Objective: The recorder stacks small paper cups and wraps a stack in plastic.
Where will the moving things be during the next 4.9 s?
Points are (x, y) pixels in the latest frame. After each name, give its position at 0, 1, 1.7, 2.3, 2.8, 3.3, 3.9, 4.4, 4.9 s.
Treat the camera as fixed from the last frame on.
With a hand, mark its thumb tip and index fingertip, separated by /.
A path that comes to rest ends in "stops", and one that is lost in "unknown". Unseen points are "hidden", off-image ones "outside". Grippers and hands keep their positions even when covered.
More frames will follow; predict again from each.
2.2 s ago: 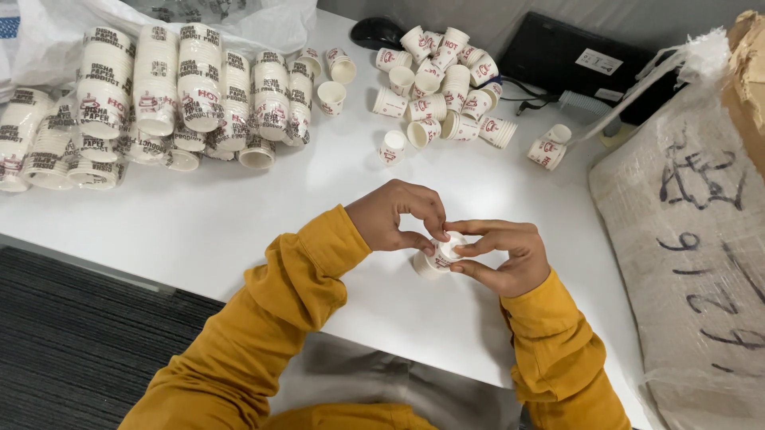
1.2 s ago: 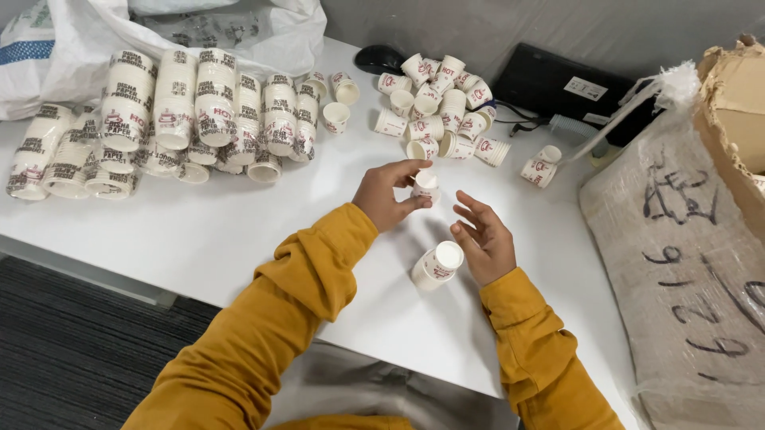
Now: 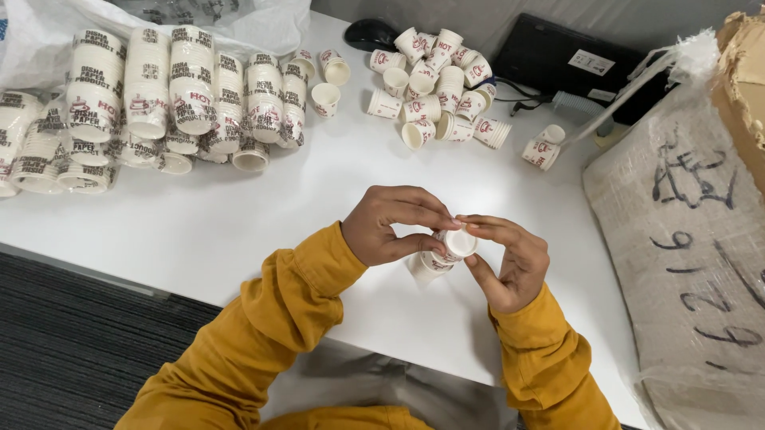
small printed paper cup: (417, 134) (417, 134) (416, 141) (464, 184) (461, 239) (457, 240) (448, 250) stops
left hand: (442, 251)/(458, 225) (420, 208)/(428, 183) (422, 160)/(421, 136) (443, 187)/(451, 172) (443, 251)/(459, 217) (440, 253)/(455, 220) (433, 260)/(445, 229) (412, 261)/(423, 234) (390, 133)/(381, 83)
right hand: (470, 251)/(470, 228) (474, 239)/(474, 203) (438, 189)/(444, 166) (478, 198)/(488, 172) (475, 249)/(484, 226) (473, 249)/(477, 227) (466, 257)/(462, 237) (461, 257)/(470, 213) (442, 188)/(446, 159)

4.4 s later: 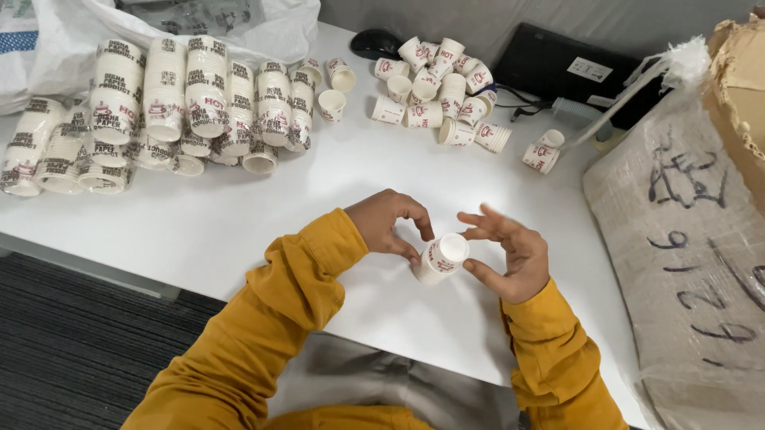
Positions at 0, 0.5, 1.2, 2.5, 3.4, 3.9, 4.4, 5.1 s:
small nested paper cups: (388, 111) (391, 112) (439, 162) (411, 168) (411, 168) (415, 170) (419, 172) (444, 195)
small printed paper cup: hidden hidden hidden (472, 224) (455, 248) stops
left hand: (415, 266)/(427, 240) (395, 143)/(386, 94) (429, 182)/(426, 150) (451, 230)/(456, 210) (440, 256)/(456, 231) (432, 211)/(442, 179) (429, 189)/(424, 153) (443, 217)/(450, 162)
right hand: (464, 262)/(473, 219) (445, 195)/(449, 167) (444, 204)/(463, 164) (486, 235)/(483, 196) (472, 258)/(469, 231) (489, 234)/(480, 205) (453, 213)/(456, 185) (441, 211)/(447, 178)

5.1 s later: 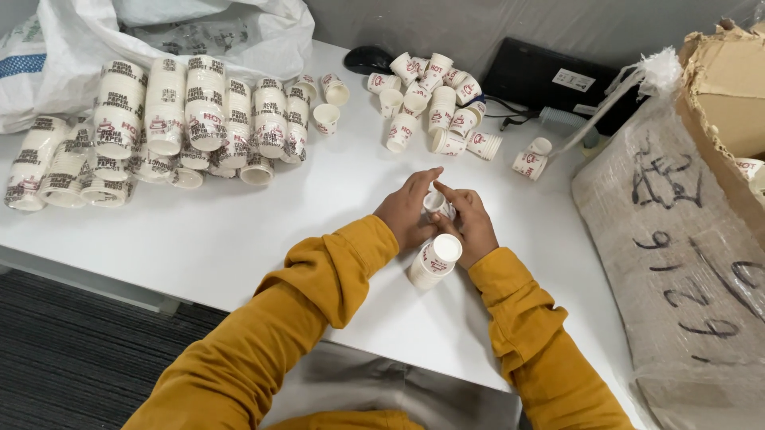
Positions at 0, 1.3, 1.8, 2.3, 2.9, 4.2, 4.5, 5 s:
small nested paper cups: (435, 202) (394, 171) (394, 171) (398, 165) (435, 192) (446, 252) stops
left hand: (435, 224)/(440, 170) (436, 262)/(450, 228) (432, 267)/(444, 236) (404, 180)/(393, 145) (431, 208)/(437, 169) (431, 246)/(443, 237) (425, 253)/(436, 244) (406, 184)/(411, 155)
right hand: (433, 218)/(438, 185) (457, 265)/(468, 227) (452, 268)/(456, 239) (468, 210)/(465, 192) (452, 217)/(453, 193) (453, 267)/(466, 244) (448, 273)/(458, 250) (481, 212)/(478, 190)

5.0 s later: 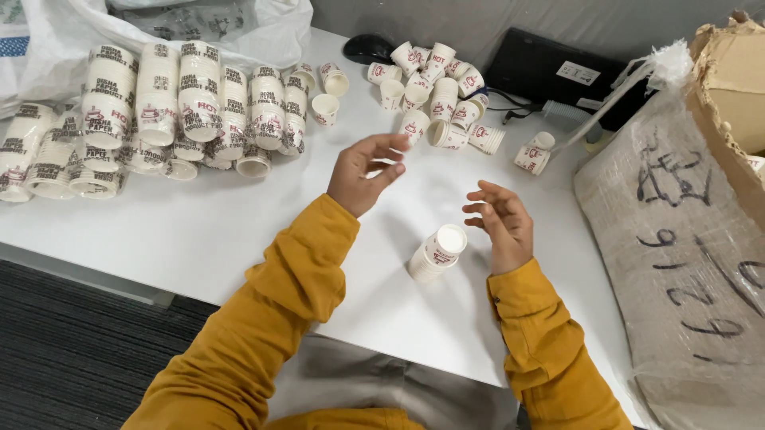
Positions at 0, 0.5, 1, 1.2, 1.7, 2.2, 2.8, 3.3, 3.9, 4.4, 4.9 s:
short stack of paper cups: (412, 127) (415, 129) (452, 164) (455, 192) (474, 191) (415, 159) (400, 142) stops
small printed paper cup: hidden hidden hidden hidden hidden (497, 203) (494, 214) (468, 231) (451, 241) stops
left hand: (407, 179)/(413, 149) (418, 158)/(414, 126) (444, 187)/(455, 148) (450, 199)/(468, 175) (462, 213)/(472, 176) (416, 182)/(405, 154) (459, 230)/(467, 190) (452, 238)/(466, 212) (437, 239)/(456, 219) (427, 253)/(444, 234) (411, 165)/(389, 108)
right hand: (483, 208)/(480, 186) (444, 222)/(447, 201) (444, 221)/(456, 192) (452, 215)/(470, 186) (477, 206)/(493, 183) (506, 206)/(509, 183) (493, 228)/(516, 196) (482, 242)/(494, 207) (461, 254)/(476, 224) (451, 262)/(461, 234) (463, 212)/(470, 190)

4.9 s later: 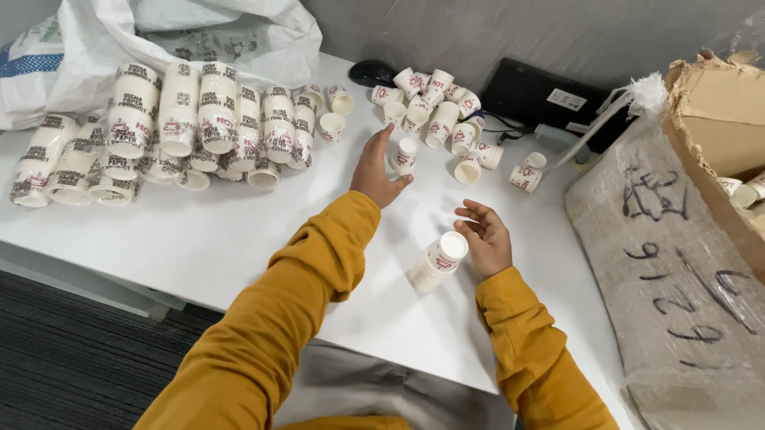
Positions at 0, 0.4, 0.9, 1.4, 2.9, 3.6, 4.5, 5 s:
short stack of paper cups: (404, 155) (439, 200) (436, 194) (394, 148) stops
small printed paper cup: hidden hidden (482, 204) (479, 232) (451, 248) hidden hidden hidden
left hand: (410, 177)/(390, 123) (440, 220)/(444, 189) (437, 214)/(439, 184) (450, 213)/(458, 179) (433, 269)/(451, 238) (424, 286)/(437, 245) (284, 51)/(262, 30) (240, 26)/(211, 12)
right hand: (459, 224)/(466, 203) (440, 228)/(461, 197) (473, 211)/(487, 193) (477, 250)/(501, 212) (441, 280)/(466, 235) (404, 307)/(461, 228) (417, 298)/(437, 243) (417, 288)/(424, 252)

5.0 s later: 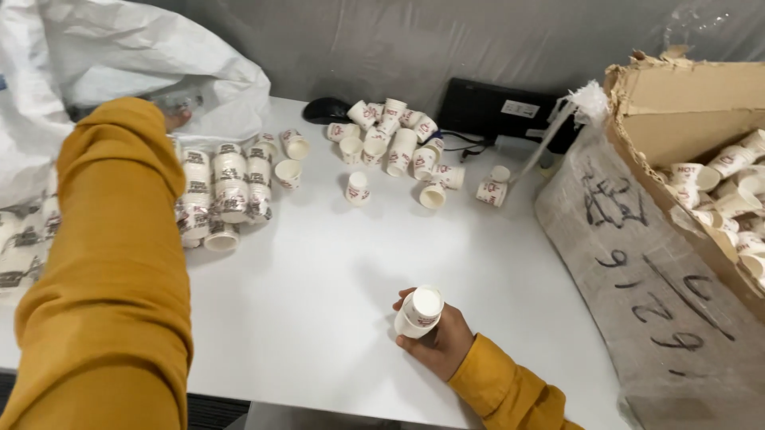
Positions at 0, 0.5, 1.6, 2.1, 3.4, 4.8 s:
tall stack of paper cups: (417, 314) (433, 308) (502, 320) (471, 346) (485, 333) (474, 392)
clear printed plastic sleeve: (182, 102) (177, 28) (406, 308) (415, 316) (390, 347) (400, 380)
left hand: (185, 95)/(155, 85) (143, 24)/(140, 10) (372, 334)/(375, 295) (412, 375)/(401, 329) (388, 346)/(374, 346) (427, 428)/(418, 357)
right hand: (399, 341)/(401, 300) (404, 341)/(411, 299) (457, 341)/(470, 304) (435, 385)/(448, 344) (458, 371)/(457, 347) (487, 425)/(484, 377)

